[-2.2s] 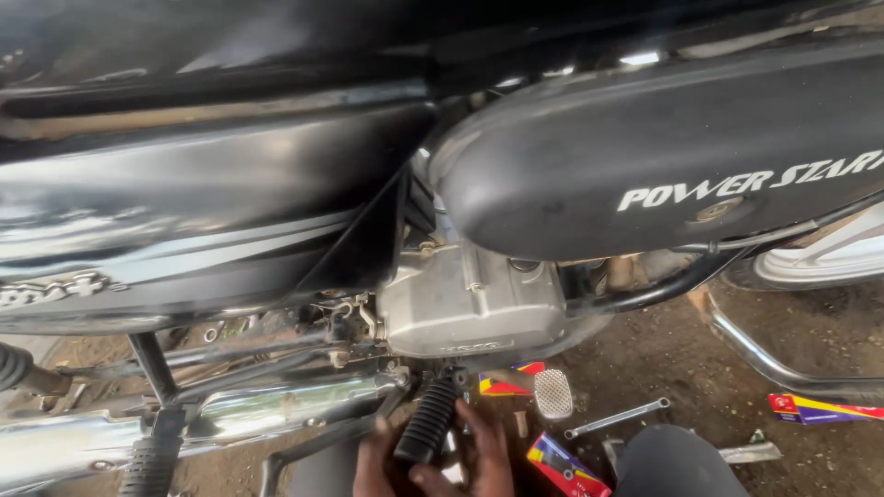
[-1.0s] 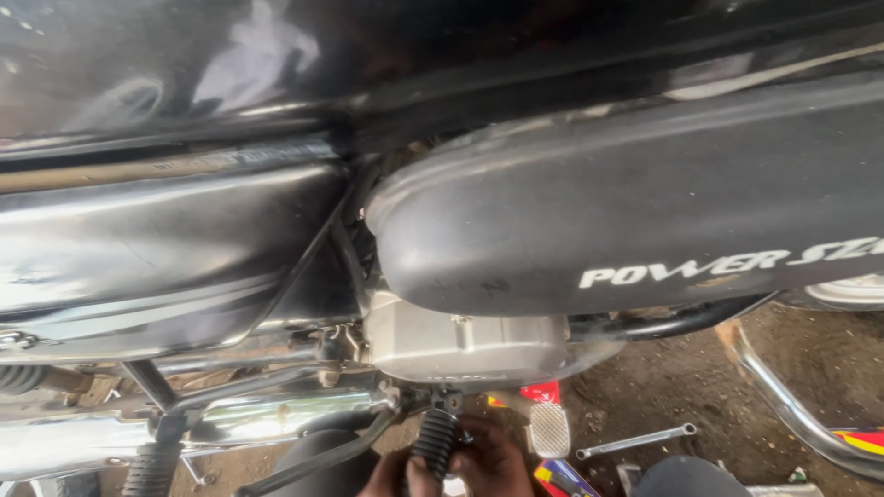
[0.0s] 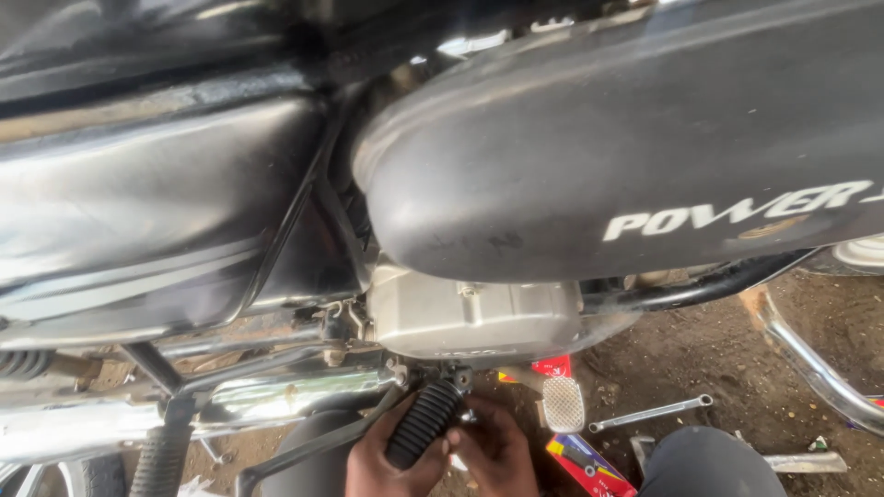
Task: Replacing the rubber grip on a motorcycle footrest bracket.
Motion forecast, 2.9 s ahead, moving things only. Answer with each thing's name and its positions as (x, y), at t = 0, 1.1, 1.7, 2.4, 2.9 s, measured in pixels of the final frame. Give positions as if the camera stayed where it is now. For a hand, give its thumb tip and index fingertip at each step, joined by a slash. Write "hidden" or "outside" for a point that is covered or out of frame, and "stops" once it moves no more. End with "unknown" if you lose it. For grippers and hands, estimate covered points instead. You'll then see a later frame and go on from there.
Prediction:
black ribbed rubber footrest: (423, 422) (452, 445) (427, 426) (414, 431) (423, 436)
left hand: (443, 439)/(416, 396) (470, 461)/(420, 417) (411, 419)/(401, 404) (451, 441)/(383, 400) (450, 458)/(413, 440)

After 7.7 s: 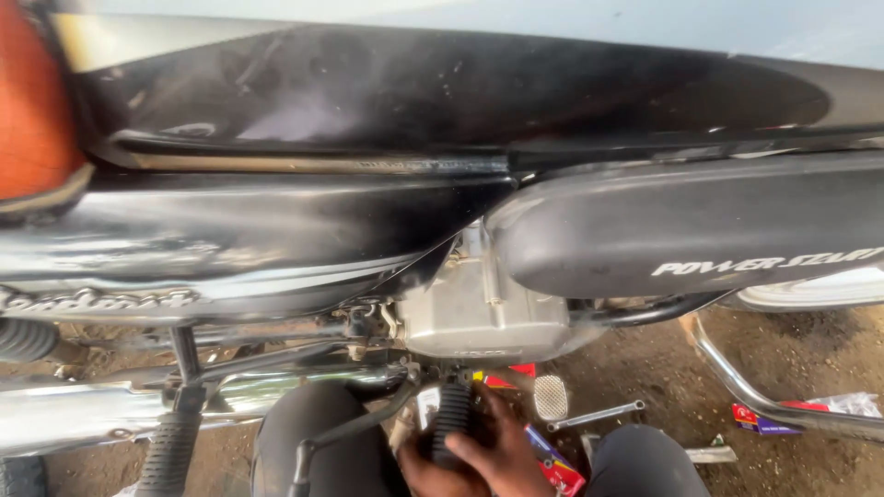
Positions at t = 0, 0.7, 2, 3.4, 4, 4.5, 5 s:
black ribbed rubber footrest: (454, 421) (456, 420) (488, 432) (441, 425) (440, 439) (501, 452) (491, 466)
right hand: (453, 442)/(469, 388) (459, 423)/(472, 400) (508, 446)/(509, 415) (466, 452)/(473, 420) (487, 456)/(481, 427) (516, 470)/(504, 420) (494, 478)/(494, 442)

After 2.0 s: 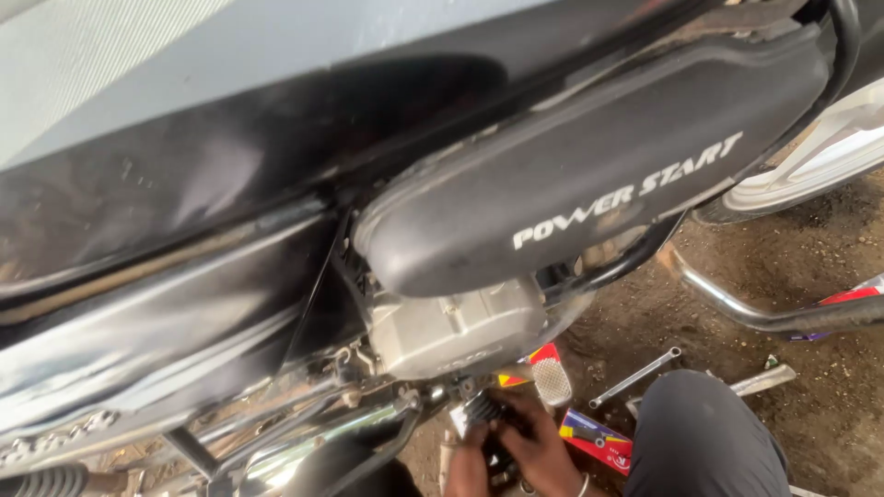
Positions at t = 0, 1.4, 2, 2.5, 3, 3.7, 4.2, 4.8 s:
black ribbed rubber footrest: (482, 418) (436, 427) (448, 439) (490, 434) (482, 452) (450, 460) (422, 457) (417, 439)
right hand: (496, 426)/(492, 396) (465, 444)/(467, 411) (496, 441)/(488, 414) (492, 449)/(481, 404) (488, 462)/(486, 427) (454, 433)/(457, 422) (443, 433)/(438, 427) (438, 454)/(448, 419)

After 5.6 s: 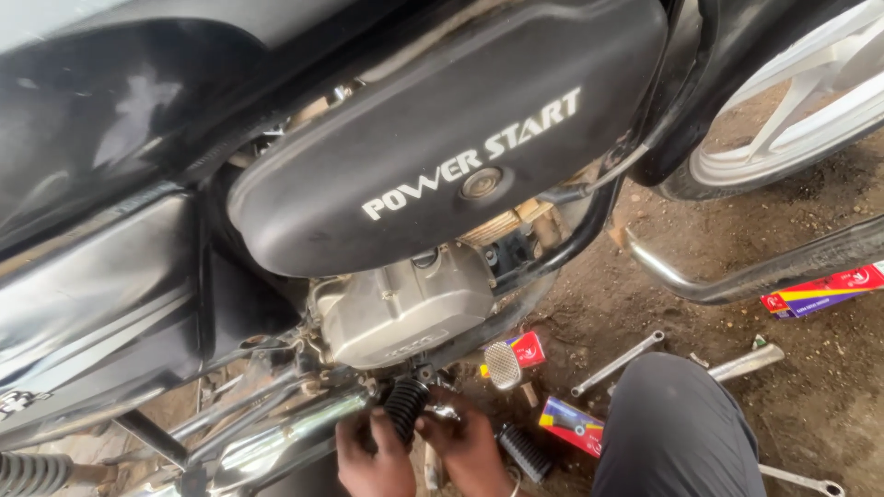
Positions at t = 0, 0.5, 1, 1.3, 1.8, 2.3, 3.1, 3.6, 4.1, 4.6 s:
black ribbed rubber footrest: (399, 413) (400, 406) (397, 416) (406, 421) (407, 418) (405, 410) (399, 423) (422, 405) (402, 394) (437, 409)
small silver metal pin: (441, 410) (442, 410) (447, 400) (446, 399) (450, 407) (472, 396) (521, 372) (480, 362) (479, 357) (468, 366)
left hand: (378, 409)/(370, 409) (347, 408)/(340, 393) (409, 419)/(361, 402) (424, 429)/(390, 414) (426, 423)/(389, 403) (425, 405)/(383, 398) (421, 425)/(409, 399) (433, 426)/(429, 424) (408, 416)/(397, 412) (429, 423)/(423, 429)
right hand: (422, 426)/(430, 396) (429, 436)/(432, 396) (420, 411)/(434, 391) (424, 409)/(437, 392) (430, 411)/(439, 397) (441, 400)/(444, 398) (518, 388)/(506, 367) (489, 375)/(477, 361) (488, 368)/(476, 355) (483, 375)/(470, 364)

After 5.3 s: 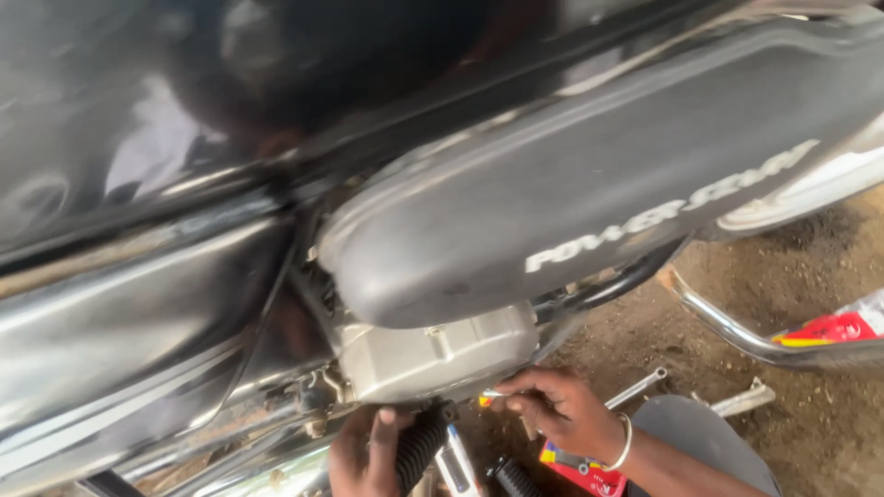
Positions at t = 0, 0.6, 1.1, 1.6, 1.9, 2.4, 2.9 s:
black ribbed rubber footrest: (418, 446) (421, 441) (418, 433) (420, 421) (421, 425) (419, 412) hidden
left hand: (387, 421)/(400, 420) (378, 420)/(378, 406) (381, 415)/(383, 407) (387, 417)/(389, 423) (383, 428)/(370, 420) (387, 405)/(387, 403) (432, 408)/(412, 419)
right hand: (510, 404)/(498, 396) (498, 441)/(466, 402) (465, 421)/(454, 394) (460, 417)/(450, 389) (459, 425)/(455, 378) (457, 401)/(445, 376) (465, 386)/(453, 359)

